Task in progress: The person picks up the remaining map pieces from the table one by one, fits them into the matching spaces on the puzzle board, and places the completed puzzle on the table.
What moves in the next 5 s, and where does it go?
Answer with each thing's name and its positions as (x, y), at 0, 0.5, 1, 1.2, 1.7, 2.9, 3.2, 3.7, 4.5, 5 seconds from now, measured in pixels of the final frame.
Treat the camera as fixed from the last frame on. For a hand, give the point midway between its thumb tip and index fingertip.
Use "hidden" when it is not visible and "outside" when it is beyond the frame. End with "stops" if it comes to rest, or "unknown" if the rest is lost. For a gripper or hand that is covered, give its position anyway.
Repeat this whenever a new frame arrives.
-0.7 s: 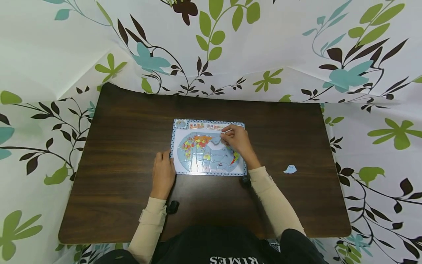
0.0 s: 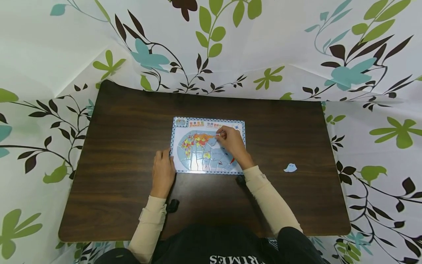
right hand: (214, 136) (213, 137) (212, 135) (212, 134) (213, 136) (254, 127) (280, 135) (300, 161) (296, 166) (292, 170)

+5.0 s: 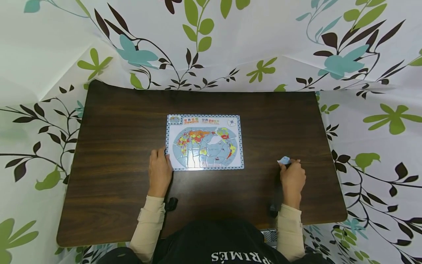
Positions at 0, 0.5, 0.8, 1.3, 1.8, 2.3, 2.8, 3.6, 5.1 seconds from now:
light blue ocean puzzle piece: (284, 161) (276, 153) (276, 153) (275, 154) (269, 154) (249, 140) (226, 134) (212, 138) (213, 139)
right hand: (288, 163) (286, 162) (283, 155) (278, 155) (273, 154) (254, 140) (230, 131) (214, 135) (212, 141)

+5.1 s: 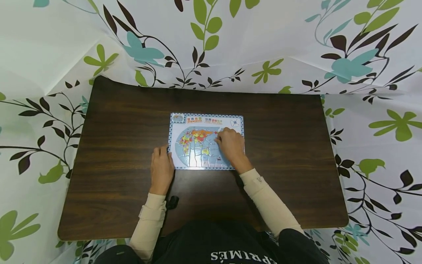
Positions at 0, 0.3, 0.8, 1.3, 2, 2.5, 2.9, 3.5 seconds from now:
right hand: (215, 141) (216, 136) (228, 128) (225, 131) (223, 131) (228, 127) (242, 130) (238, 134)

